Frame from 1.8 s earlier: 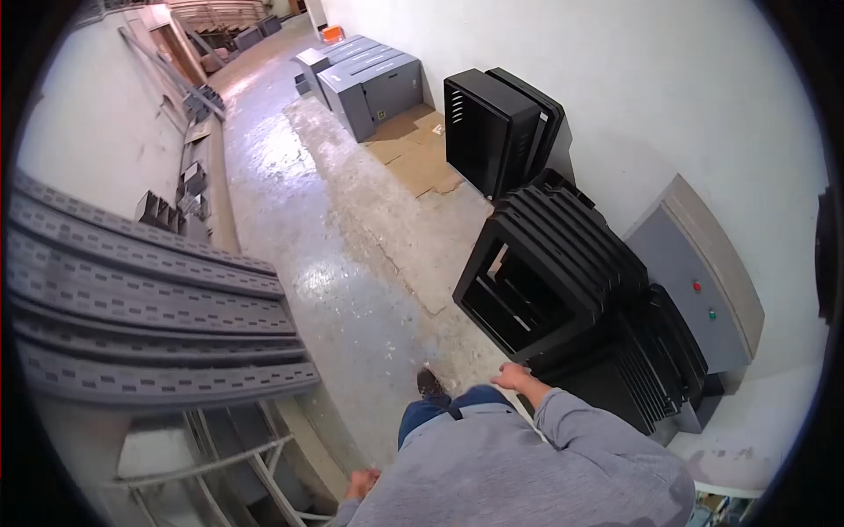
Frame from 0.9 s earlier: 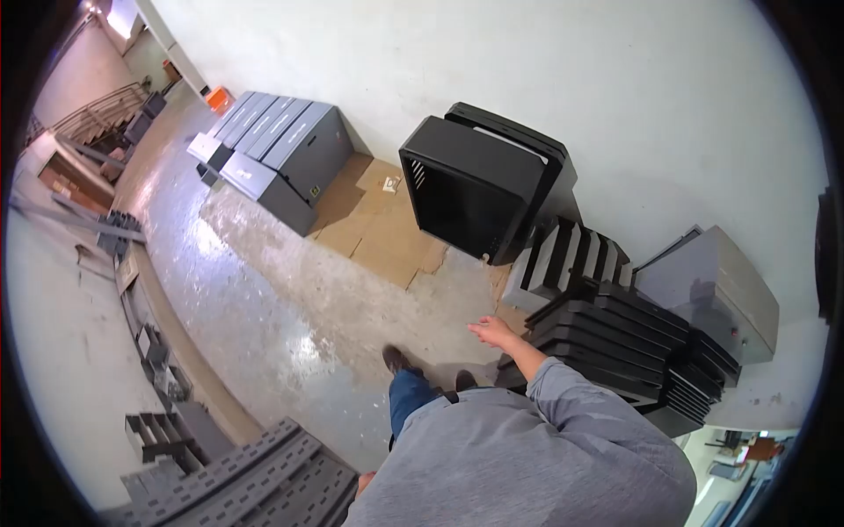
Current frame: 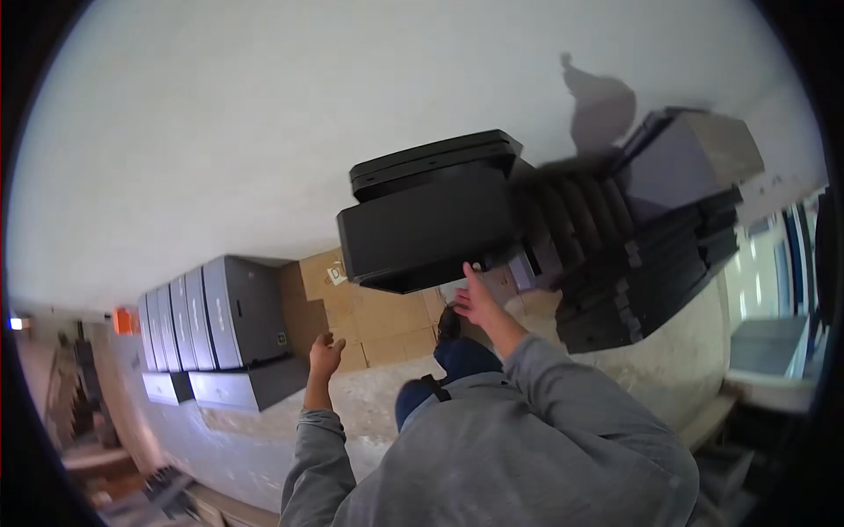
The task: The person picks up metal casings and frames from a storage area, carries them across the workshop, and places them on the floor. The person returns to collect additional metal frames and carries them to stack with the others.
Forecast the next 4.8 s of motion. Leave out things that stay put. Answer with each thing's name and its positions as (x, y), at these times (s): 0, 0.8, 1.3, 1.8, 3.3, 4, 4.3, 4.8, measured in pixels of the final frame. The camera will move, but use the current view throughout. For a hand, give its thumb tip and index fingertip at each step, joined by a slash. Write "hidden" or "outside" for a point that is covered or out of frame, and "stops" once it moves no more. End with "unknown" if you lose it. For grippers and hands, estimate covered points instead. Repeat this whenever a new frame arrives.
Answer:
black metal casing with vents: (426, 235) (440, 248) (447, 276) (457, 394) (511, 450) (504, 453) (505, 448) (486, 454)
pair of black metal frames: (435, 161) (435, 161) (435, 161) (435, 161) (436, 181) (435, 190) (435, 190) (440, 195)
left hand: (340, 344)/(328, 338) (361, 231)/(351, 216) (359, 268)/(356, 254) (386, 358)/(386, 347) (409, 154)/(418, 154) (406, 164)/(416, 163) stops
right hand: (467, 268)/(465, 282) (460, 250)/(453, 265) (472, 285)/(461, 288) (478, 408)/(475, 413) (515, 491)/(509, 500) (501, 483)/(501, 493) (504, 480)/(501, 492) (490, 486)/(489, 499)

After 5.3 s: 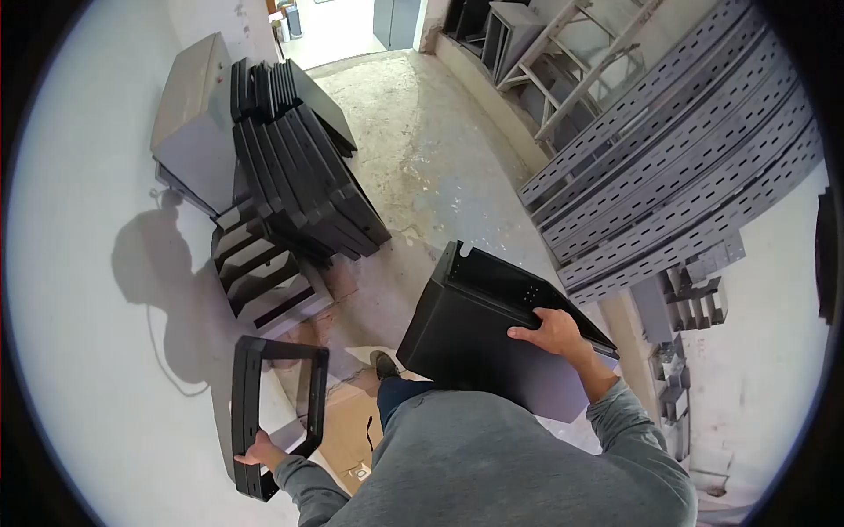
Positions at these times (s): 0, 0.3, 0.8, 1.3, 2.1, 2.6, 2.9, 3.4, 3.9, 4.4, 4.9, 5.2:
black metal casing with vents: (501, 329) (554, 273) (553, 202) (523, 133) (505, 53) (462, 12) outside outside outside outside outside outside
pair of black metal frames: (280, 411) (310, 421) (379, 429) (441, 324) (485, 159) (449, 94) (425, 52) (395, 20) outside outside outside outside
left hand: (233, 454)/(235, 440) (254, 472)/(255, 451) (321, 461)/(331, 444) (433, 295)/(442, 305) (493, 126)/(494, 142) (453, 62)/(459, 76) (430, 24)/(435, 39) outside/(401, 9) outside outside outside outside
right hand: (513, 335)/(539, 315) (561, 282)/(573, 273) (553, 205)/(562, 202) (540, 136)/(546, 137) (512, 57)/(513, 59) (470, 16)/(473, 18) outside outside outside outside outside outside

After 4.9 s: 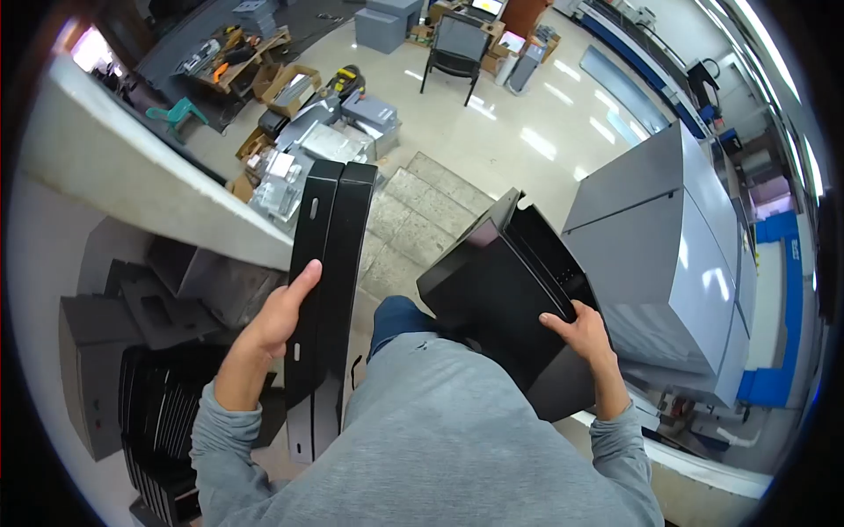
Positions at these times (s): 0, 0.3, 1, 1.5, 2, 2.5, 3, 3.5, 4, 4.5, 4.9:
black metal casing with vents: (512, 300) (522, 256) (543, 224) (546, 187) (554, 171) (546, 154) (550, 139) (557, 131) (575, 104) (595, 92) (604, 87)
pair of black metal frames: (327, 306) (390, 213) (458, 133) (479, 102) (491, 109) (495, 100) (506, 92) (516, 96) (537, 80) (564, 74) (575, 66)
left hand: (311, 264)/(336, 283) (376, 159)/(391, 178) (450, 95)/(456, 118) (476, 72)/(475, 92) (496, 85)/(484, 98) (497, 84)/(490, 95) (509, 78)/(500, 87) (519, 88)/(509, 94) (537, 73)/(530, 82) (565, 70)/(556, 75) (576, 62)/(569, 67)
right hand: (545, 318)/(568, 315) (550, 264)/(565, 270) (564, 223)/(571, 236) (559, 189)/(570, 203) (561, 172)/(570, 184) (553, 152)/(564, 163) (557, 136)/(565, 147) (561, 130)/(567, 139) (577, 102)/(583, 112) (598, 90)/(602, 99) (612, 86)/(614, 94)

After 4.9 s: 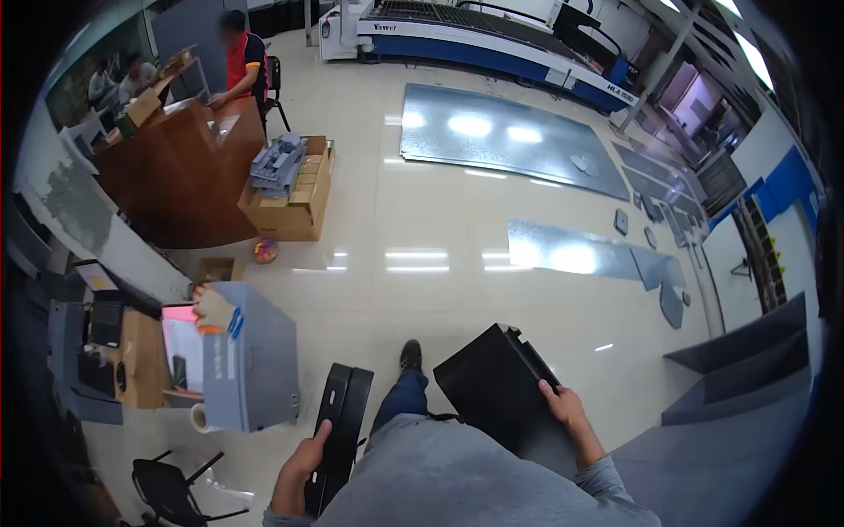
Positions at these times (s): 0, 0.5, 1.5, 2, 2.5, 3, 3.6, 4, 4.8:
black metal casing with vents: (506, 393) (522, 217) (456, 71) (423, 43) (381, 31) (346, 28) (306, 25) (292, 27) (283, 20)
pair of black metal frames: (339, 432) (380, 206) (379, 55) (364, 28) (327, 24) (298, 21) (265, 22) (255, 24) (255, 10)
left hand: (324, 423)/(324, 440) (373, 185)/(376, 222) (376, 45)/(373, 64) (358, 22)/(361, 32) (322, 19)/(327, 29) (294, 16)/(295, 26) (261, 18)/(264, 27) (254, 20)/(255, 28) (255, 6)/(257, 12)
right hand: (545, 384)/(558, 394) (554, 202)/(560, 230) (474, 59)/(481, 71) (434, 32)/(442, 42) (390, 20)/(397, 28) (355, 19)/(361, 25) (312, 16)/(319, 20) (300, 19)/(304, 23) (289, 13)/(291, 17)

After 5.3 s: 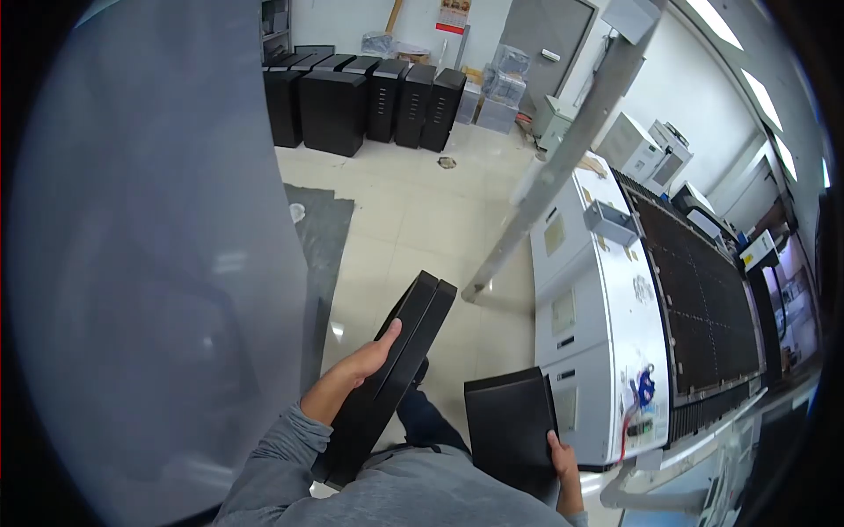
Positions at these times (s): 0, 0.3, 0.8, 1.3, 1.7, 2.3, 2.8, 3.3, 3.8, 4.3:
black metal casing with vents: (510, 428) (500, 348) (460, 247) (445, 214) (442, 196) (423, 143) (401, 110) (394, 95) stops
pair of black metal frames: (388, 375) (397, 255) (391, 145) (389, 115) (379, 100) (345, 95) (332, 93) (338, 89) (339, 84) (341, 83)
left hand: (397, 321)/(410, 350) (416, 210)/(421, 244) (413, 114)/(418, 140) (408, 96)/(402, 118) (393, 86)/(384, 105) (352, 83)/(341, 102) (335, 82)/(328, 99) (333, 79)/(328, 94) (335, 74)/(332, 90) (337, 74)/(338, 90)
right hand: (552, 431)/(554, 437) (537, 350)/(539, 371) (489, 244)/(501, 268) (467, 208)/(465, 234) (469, 189)/(461, 210) (444, 131)/(445, 147) (420, 98)/(424, 110) (397, 90)/(403, 100) (392, 88)/(399, 97) (395, 81)/(401, 89)

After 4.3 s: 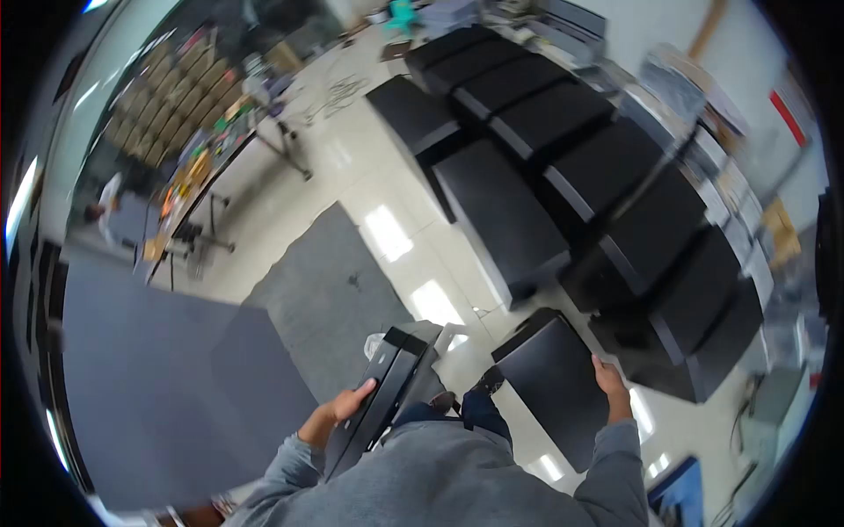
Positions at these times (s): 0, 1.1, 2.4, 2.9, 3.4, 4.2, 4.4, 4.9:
black metal casing with vents: (554, 382) (606, 380) hidden hidden hidden hidden hidden hidden
pair of black metal frames: (382, 395) (418, 369) (285, 254) (266, 204) (254, 156) (296, 75) (301, 63) (306, 42)
left hand: (371, 383)/(369, 403) (373, 379)/(373, 382) (269, 246)/(284, 275) (249, 204)/(266, 224) (246, 149)/(257, 169) (280, 75)/(286, 89) (282, 64)/(287, 77) (299, 39)/(302, 50)
right hand: (596, 355)/(599, 369) (595, 354)/(605, 352) (327, 135)/(329, 131) (217, 60)/(213, 61) (242, 37)/(239, 36) (315, 36)/(320, 36) (316, 35)/(322, 35) (365, 33)/(367, 36)

